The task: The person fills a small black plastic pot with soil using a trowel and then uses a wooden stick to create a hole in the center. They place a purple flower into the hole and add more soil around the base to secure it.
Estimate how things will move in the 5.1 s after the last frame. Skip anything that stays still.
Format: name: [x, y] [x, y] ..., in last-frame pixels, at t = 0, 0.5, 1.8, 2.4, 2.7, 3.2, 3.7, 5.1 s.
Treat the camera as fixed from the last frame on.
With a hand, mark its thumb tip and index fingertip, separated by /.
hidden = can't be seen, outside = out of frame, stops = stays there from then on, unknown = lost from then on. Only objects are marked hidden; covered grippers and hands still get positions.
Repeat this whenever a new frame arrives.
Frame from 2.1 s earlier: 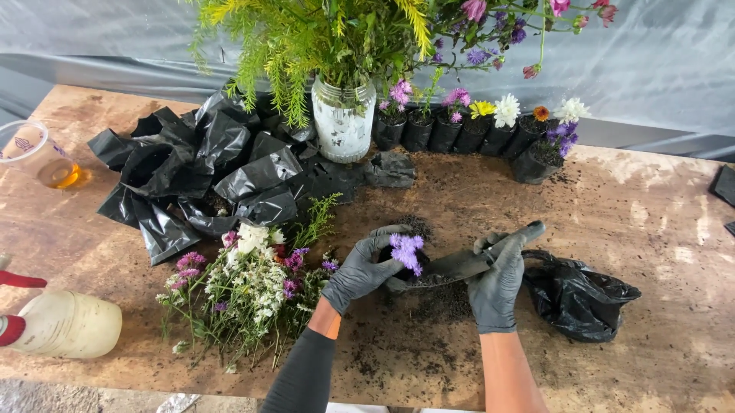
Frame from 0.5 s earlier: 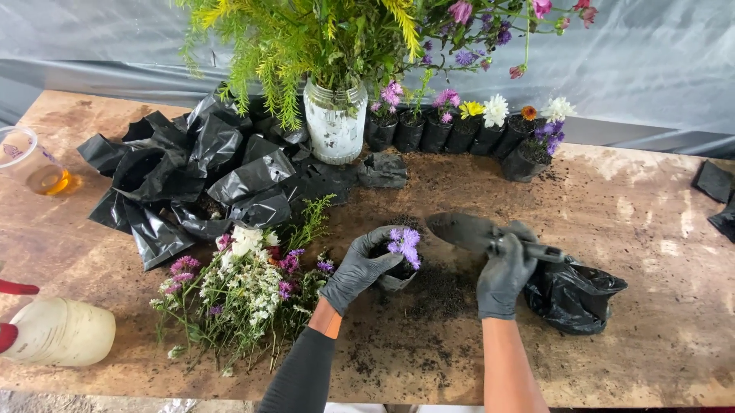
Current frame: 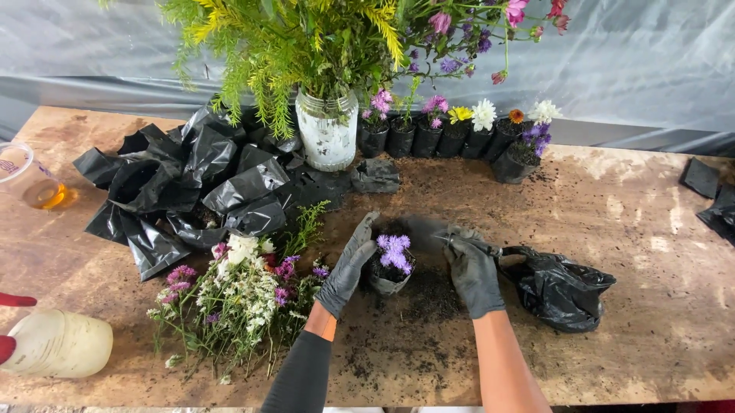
dark metal garden trowel: [455, 240] [448, 240] [462, 293] [468, 307] [457, 303] [497, 308] [471, 319] [445, 298]
left hand: [375, 241]/[371, 212] [370, 242]/[378, 215] [381, 252]/[393, 229] [382, 284]/[393, 240] [387, 286]/[388, 231] [389, 268]/[394, 230] [367, 233]/[384, 230] [362, 240]/[389, 230]
right hand: [451, 239]/[462, 241] [462, 234]/[469, 229] [491, 279]/[499, 283] [494, 302]/[497, 299] [480, 290]/[489, 292] [516, 310]/[522, 304] [468, 334]/[475, 334] [461, 294]/[467, 289]

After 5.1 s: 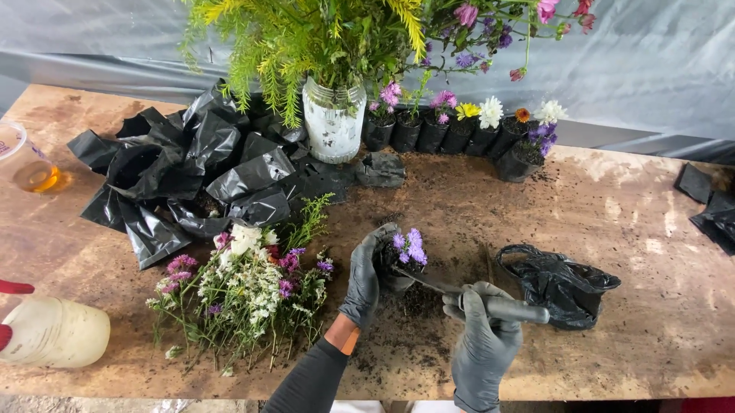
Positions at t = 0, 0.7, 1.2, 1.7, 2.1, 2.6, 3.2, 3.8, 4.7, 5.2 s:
dark metal garden trowel: [465, 296] [475, 312] [472, 319] [479, 299] [483, 292] stops
left hand: [371, 235]/[397, 226] [391, 251]/[401, 232] [394, 247]/[401, 232] [394, 252]/[393, 229] [403, 263]/[400, 225] [396, 252]/[396, 229] [395, 249]/[394, 227] [390, 250]/[395, 230] [401, 271]/[389, 225] [398, 256]/[399, 232]
right hand: [471, 292]/[476, 287] [482, 314]/[491, 312] [478, 323]/[485, 326] [481, 308]/[484, 294] [518, 314]/[536, 305] [453, 294]/[456, 275] [401, 264]/[413, 239] [418, 258]/[419, 257] [439, 261]/[431, 268] [411, 264]/[411, 247]

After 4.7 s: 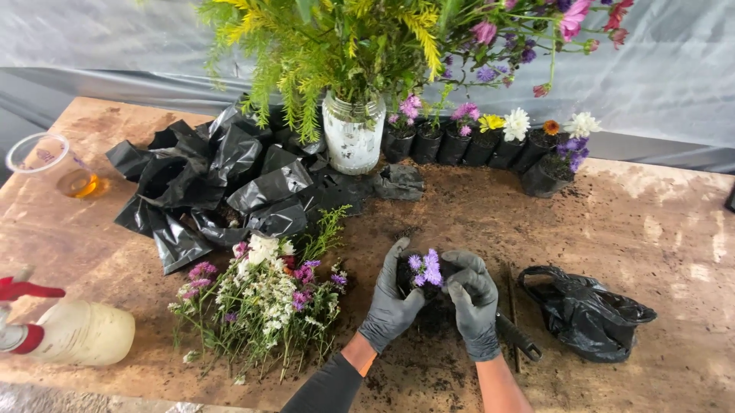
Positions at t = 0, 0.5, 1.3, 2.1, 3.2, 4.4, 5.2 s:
left hand: [415, 289]/[405, 242] [412, 275]/[414, 249] [414, 274]/[410, 245] [409, 266]/[416, 246] [411, 289]/[409, 241] [400, 297]/[398, 244] [417, 279]/[404, 243]
right hand: [454, 283]/[446, 289] [427, 282]/[426, 265] [418, 283]/[425, 269] [427, 281]/[434, 274] [429, 283]/[435, 275] [419, 281]/[428, 270] [421, 281]/[427, 267]

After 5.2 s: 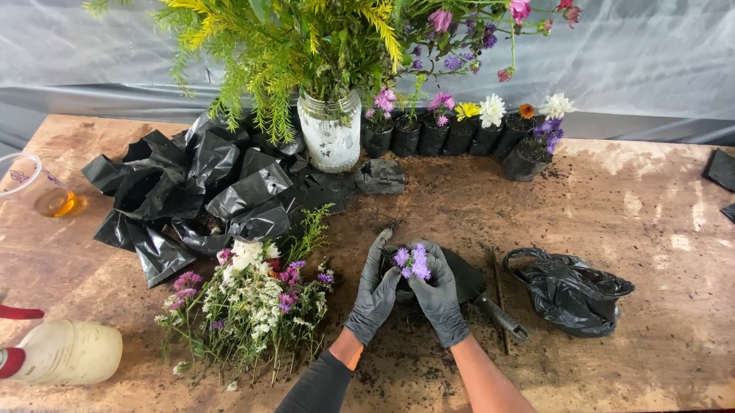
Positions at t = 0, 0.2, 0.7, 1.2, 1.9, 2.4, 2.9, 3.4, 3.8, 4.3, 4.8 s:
small black pot with purple flower: [407, 275] [408, 275] [408, 274] [408, 274] [409, 276] [409, 274] [408, 274] [407, 272] [411, 274] [419, 271] [421, 271]
left hand: [400, 270]/[385, 236] [389, 262]/[384, 232] [390, 260]/[389, 232] [389, 269]/[383, 227] [392, 261]/[400, 241] [396, 262]/[401, 241] [392, 263]/[398, 240] [395, 269]/[388, 233] [394, 269]/[392, 239] [400, 265]/[396, 237] [402, 266]/[398, 235]
right hand: [407, 272]/[411, 258] [410, 273]/[415, 259] [411, 273]/[418, 264] [416, 278]/[426, 250] [417, 271]/[417, 263] [416, 273]/[416, 260] [415, 272]/[414, 260] [412, 271]/[415, 259] [417, 276]/[423, 255] [422, 269]/[427, 248] [426, 272]/[438, 246]

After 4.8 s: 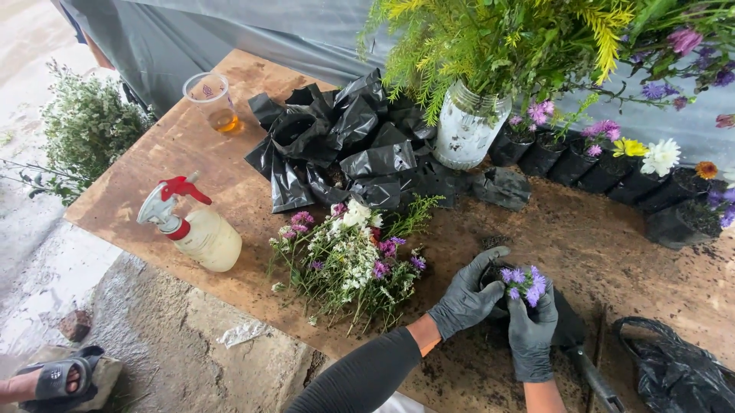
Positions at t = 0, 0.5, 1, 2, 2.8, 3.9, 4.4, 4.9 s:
left hand: [500, 282]/[506, 251] [502, 282]/[506, 250] [503, 268]/[507, 252] [494, 268]/[505, 259] [491, 291]/[492, 252] [483, 273]/[503, 248] [495, 283]/[502, 247] [495, 280]/[495, 239]
right hand: [515, 298]/[537, 277] [517, 298]/[535, 277] [508, 300]/[523, 289] [510, 296]/[519, 287] [513, 300]/[521, 285] [499, 301]/[522, 283] [493, 296]/[518, 284] [497, 295]/[517, 289]

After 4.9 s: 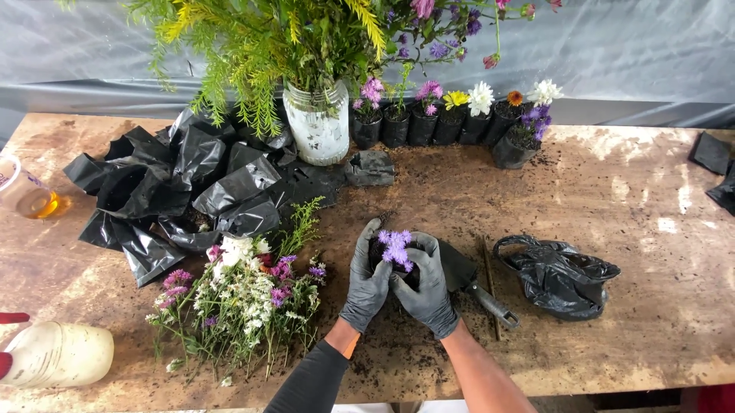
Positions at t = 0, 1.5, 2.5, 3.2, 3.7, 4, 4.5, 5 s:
left hand: [386, 256]/[371, 220] [385, 246]/[376, 216] [380, 241]/[382, 220] [383, 258]/[374, 225] [370, 260]/[370, 226] stops

